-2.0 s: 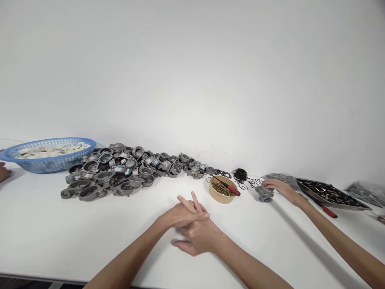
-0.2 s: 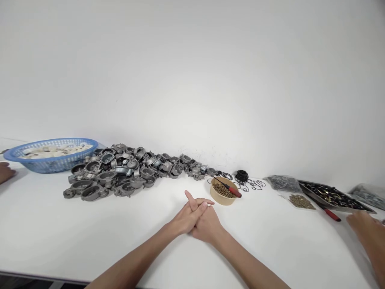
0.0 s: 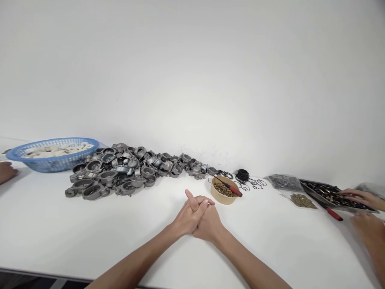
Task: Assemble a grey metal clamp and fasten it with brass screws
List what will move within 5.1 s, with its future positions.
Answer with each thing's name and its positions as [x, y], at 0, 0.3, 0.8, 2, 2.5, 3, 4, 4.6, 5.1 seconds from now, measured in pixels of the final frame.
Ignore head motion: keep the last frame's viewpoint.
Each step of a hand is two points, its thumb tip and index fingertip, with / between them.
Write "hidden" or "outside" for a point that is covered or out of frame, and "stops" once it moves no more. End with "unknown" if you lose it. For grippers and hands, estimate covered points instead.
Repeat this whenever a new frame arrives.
left hand: [208, 199]/[214, 205] [202, 195]/[207, 196] [204, 225]/[214, 200] [206, 232]/[215, 219] [204, 226]/[217, 206] [204, 218]/[216, 213] [214, 233]/[218, 224] [210, 228]/[211, 224] [216, 247]/[211, 240]
right hand: [187, 215]/[187, 206] [197, 203]/[196, 186] [193, 202]/[185, 202] unknown

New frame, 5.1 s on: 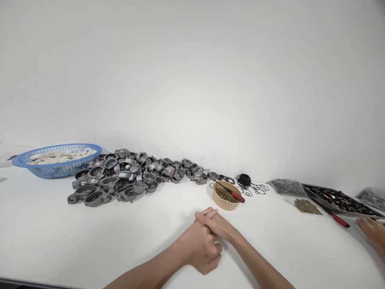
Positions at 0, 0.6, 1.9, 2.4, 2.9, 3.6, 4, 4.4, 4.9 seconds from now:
left hand: [219, 255]/[214, 248] [219, 249]/[224, 240] [207, 236]/[216, 207] [200, 202]/[200, 215] [210, 217]/[212, 228] [197, 192]/[198, 193] [209, 211]/[212, 206] [208, 208]/[211, 215] [201, 198]/[195, 187]
right hand: [198, 211]/[199, 220] [195, 213]/[200, 226] [195, 212]/[188, 218] [203, 204]/[194, 195] [190, 219]/[181, 220] [196, 217]/[194, 204] unknown

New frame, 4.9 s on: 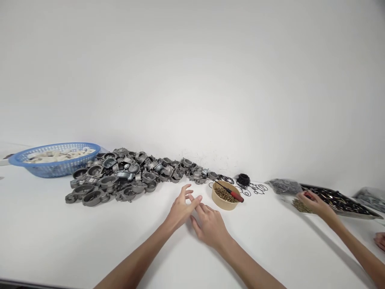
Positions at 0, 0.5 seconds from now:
left hand: [200, 198]/[195, 187] [208, 205]/[211, 208]
right hand: [191, 220]/[186, 204] [195, 228]/[189, 198]

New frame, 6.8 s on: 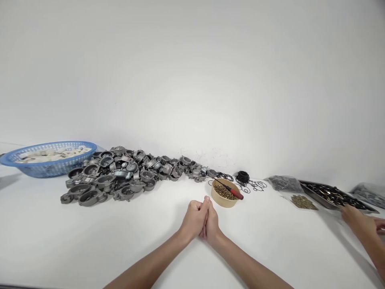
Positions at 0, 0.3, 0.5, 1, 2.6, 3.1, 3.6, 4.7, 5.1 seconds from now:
left hand: [209, 196]/[205, 224] [210, 182]/[207, 203] [205, 183]/[202, 203] [204, 192]/[202, 219] [201, 186]/[193, 209] [205, 189]/[199, 208] [203, 191]/[193, 212] [205, 195]/[195, 216] [205, 195]/[195, 216]

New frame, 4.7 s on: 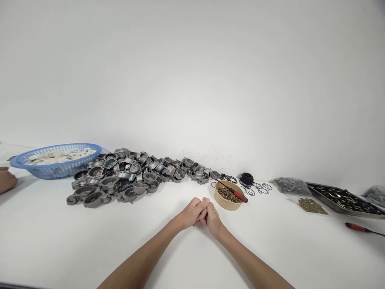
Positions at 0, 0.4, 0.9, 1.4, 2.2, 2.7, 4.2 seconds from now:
left hand: [208, 197]/[198, 219] [208, 197]/[198, 219] [208, 197]/[198, 219] [214, 210]/[201, 224] [212, 215]/[205, 227] [208, 217]/[205, 227] [211, 219]/[204, 227]

